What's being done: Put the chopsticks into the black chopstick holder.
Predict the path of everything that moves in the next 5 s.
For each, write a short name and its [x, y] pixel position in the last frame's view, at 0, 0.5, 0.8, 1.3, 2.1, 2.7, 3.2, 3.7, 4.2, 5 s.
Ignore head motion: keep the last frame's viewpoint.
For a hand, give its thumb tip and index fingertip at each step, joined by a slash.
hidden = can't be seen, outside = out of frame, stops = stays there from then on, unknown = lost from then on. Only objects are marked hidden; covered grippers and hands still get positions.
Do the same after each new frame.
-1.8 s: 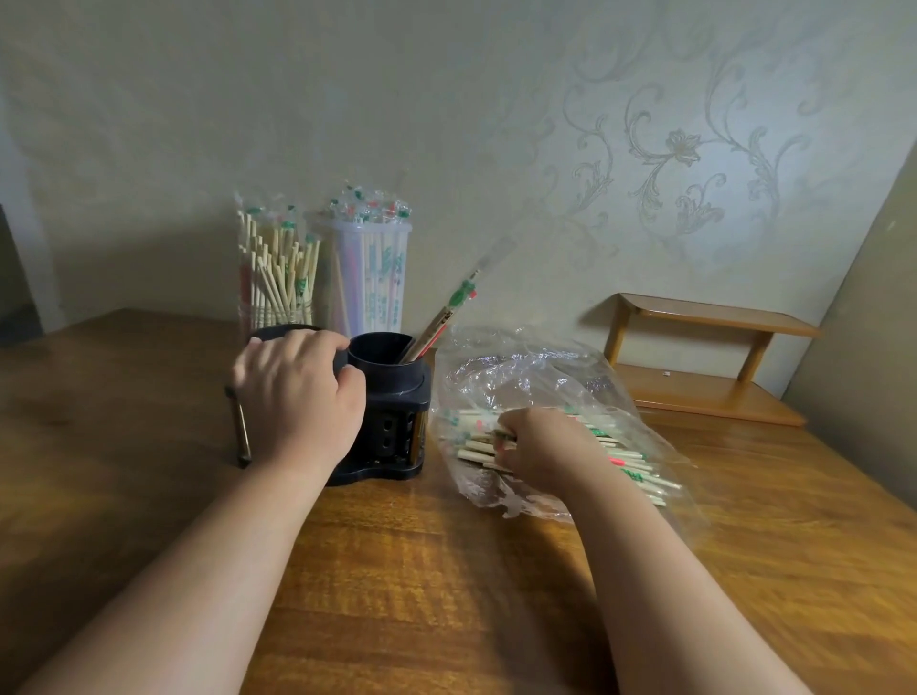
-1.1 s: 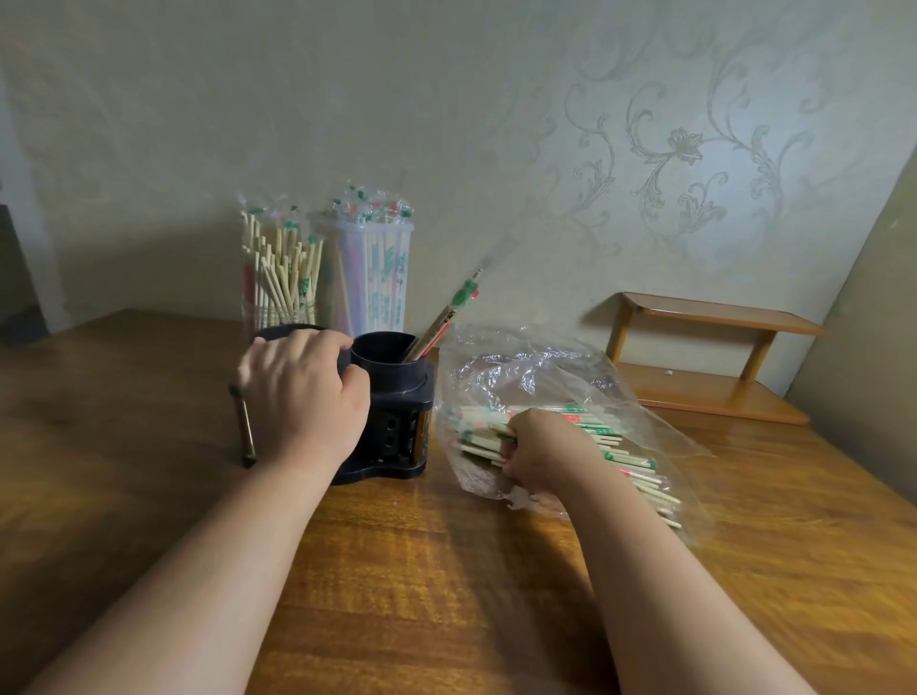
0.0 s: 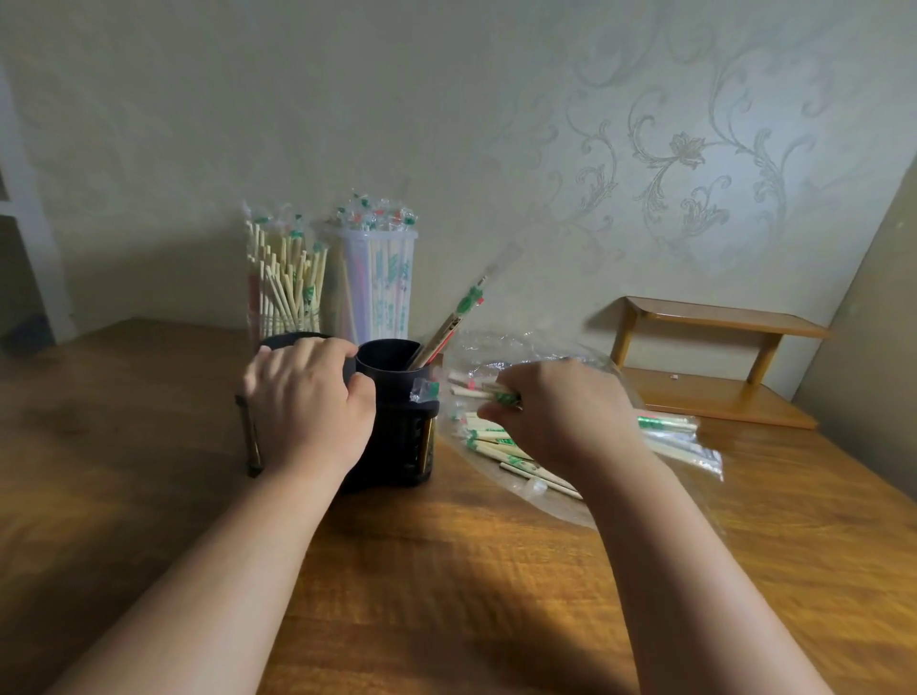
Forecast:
bunch of chopsticks in red and clear wrappers: [573, 410] [553, 370] [593, 348] [571, 354] [457, 318] [450, 314] stops
right hand: [476, 393]/[515, 401] [524, 336]/[536, 348] [585, 312]/[563, 340] [620, 310]/[593, 341] [429, 312]/[436, 339] [497, 363]/[500, 389] [542, 460]/[518, 460] [535, 461]/[513, 455] [511, 464]/[513, 457] [545, 480]/[519, 456]

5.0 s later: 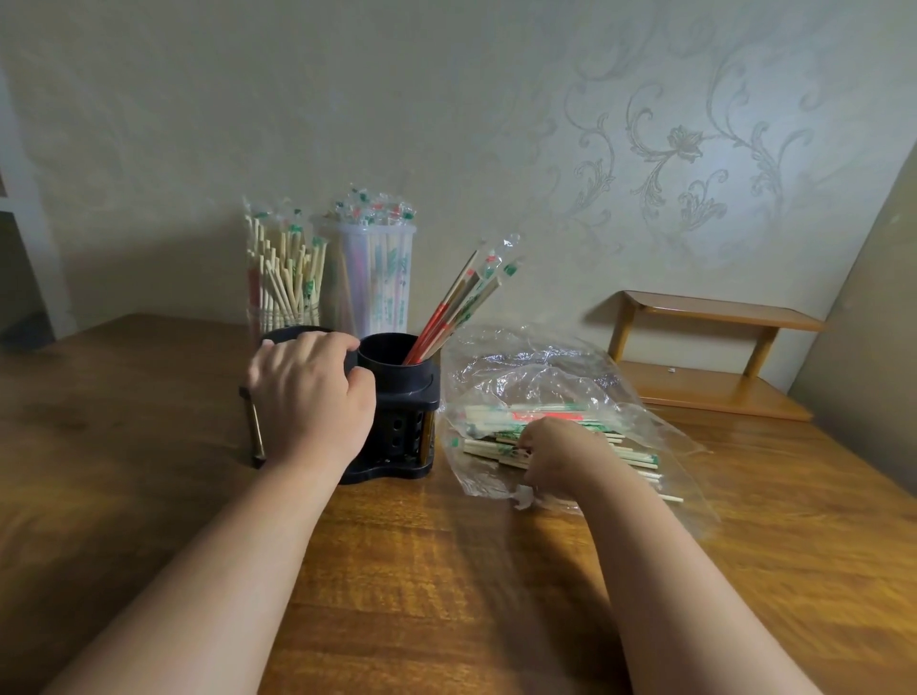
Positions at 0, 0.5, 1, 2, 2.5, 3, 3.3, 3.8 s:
small bunch of bare and wrapped chopsticks: [559, 467] [554, 473] [575, 453] [599, 354] [559, 340] [463, 309] [456, 313] [456, 317]
right hand: [543, 472]/[518, 448] [512, 481]/[525, 469] [520, 439]/[519, 440] [585, 300]/[561, 353] [559, 290]/[528, 337] [403, 321]/[421, 330] [432, 308]/[442, 309] [505, 372]/[503, 400]

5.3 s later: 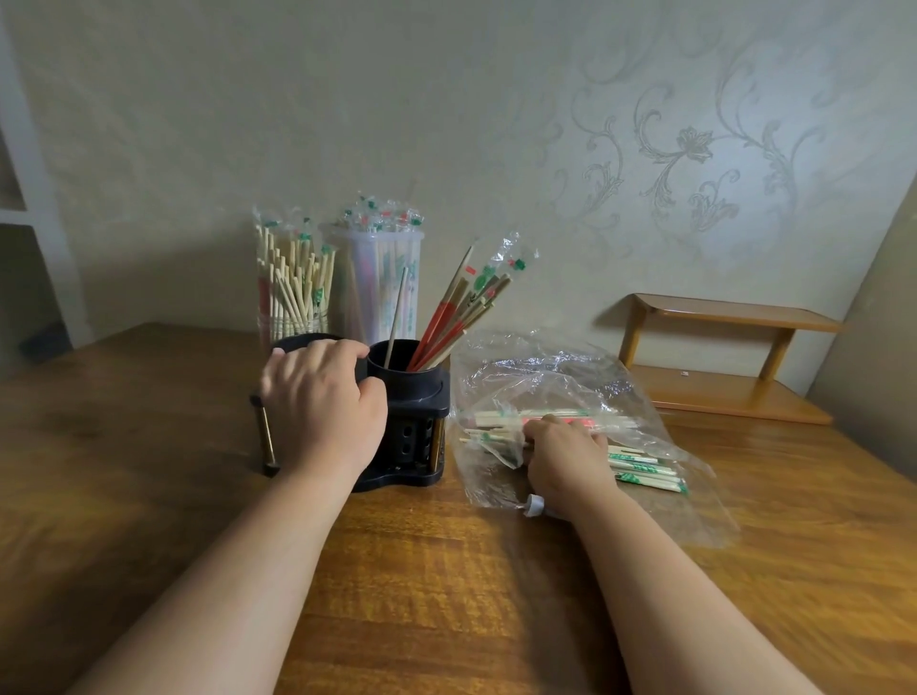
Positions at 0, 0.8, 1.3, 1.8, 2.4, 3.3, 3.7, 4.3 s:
bunch of chopsticks in green-printed wrappers: [580, 459] [575, 453] [582, 451] [578, 396] [578, 386] [539, 414] [582, 383] [572, 356]
right hand: [546, 455]/[525, 444] [537, 440]/[522, 429] [497, 440]/[522, 435] [509, 374]/[529, 397] [551, 326]/[559, 336] [476, 367]/[500, 394] [610, 331]/[562, 366] [601, 308]/[563, 349]

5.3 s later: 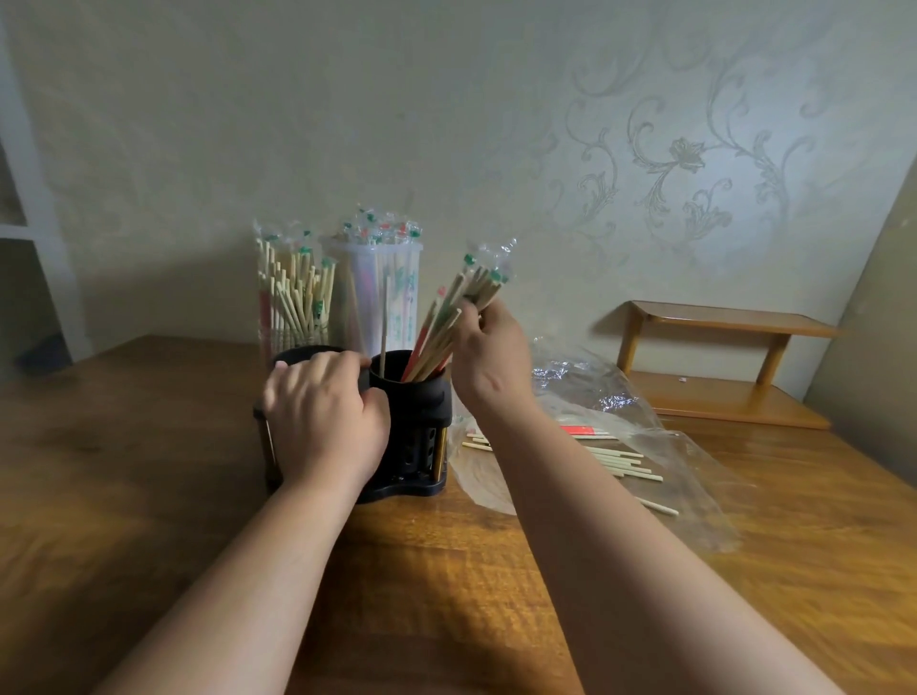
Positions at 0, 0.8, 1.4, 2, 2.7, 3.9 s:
right hand: [469, 300]/[453, 318] [513, 341]/[502, 379] [529, 465]/[500, 443] [556, 479]/[529, 465] [532, 459]/[522, 448] [543, 436]/[538, 450]

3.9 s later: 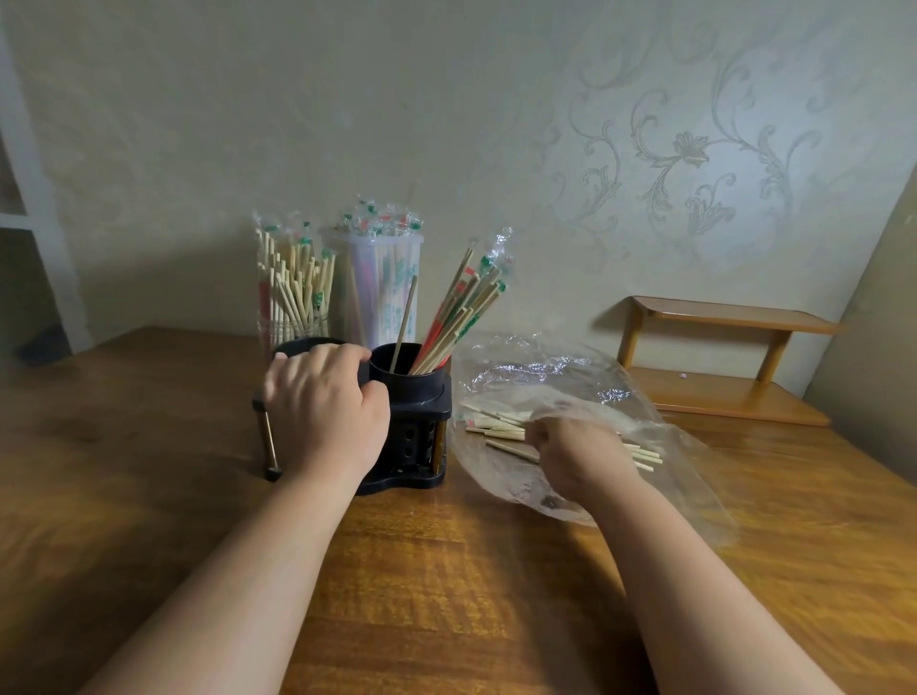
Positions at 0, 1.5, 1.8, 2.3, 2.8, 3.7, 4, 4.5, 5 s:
bunch of bare wooden chopsticks: [565, 440] [595, 391] [608, 370] [497, 322] [452, 332] stops
right hand: [542, 430]/[537, 444] [593, 332]/[558, 368] [615, 316]/[575, 359] [478, 283]/[477, 332] [458, 315]/[457, 347] [519, 400]/[513, 417] [539, 453]/[514, 447] [519, 450]/[519, 418] [535, 455]/[527, 439]

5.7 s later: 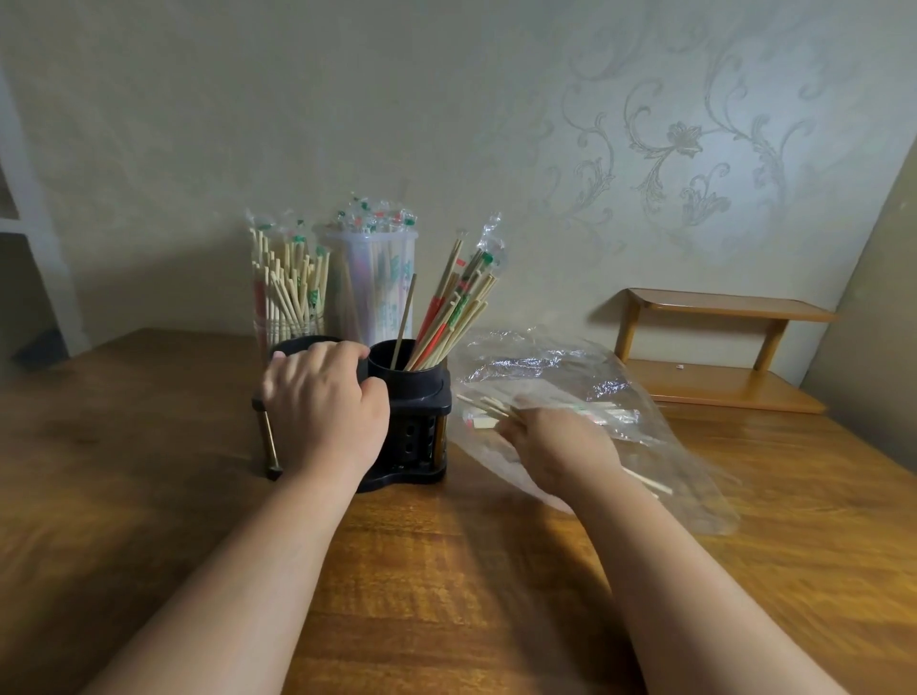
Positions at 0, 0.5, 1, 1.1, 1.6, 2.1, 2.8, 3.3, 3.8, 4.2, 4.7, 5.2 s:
bunch of bare wooden chopsticks: [562, 440] [584, 456] [569, 383] [565, 382] [578, 385] [596, 361] [466, 312] [452, 327] stops
right hand: [504, 420]/[512, 426] [500, 441]/[529, 440] [517, 355]/[553, 391] [515, 350]/[549, 392] [548, 325]/[547, 362] [591, 303]/[555, 344] [437, 304]/[443, 326] [525, 270]/[537, 246] [547, 342]/[535, 350] [504, 442]/[493, 460] [518, 438]/[522, 404] [511, 435]/[513, 417]

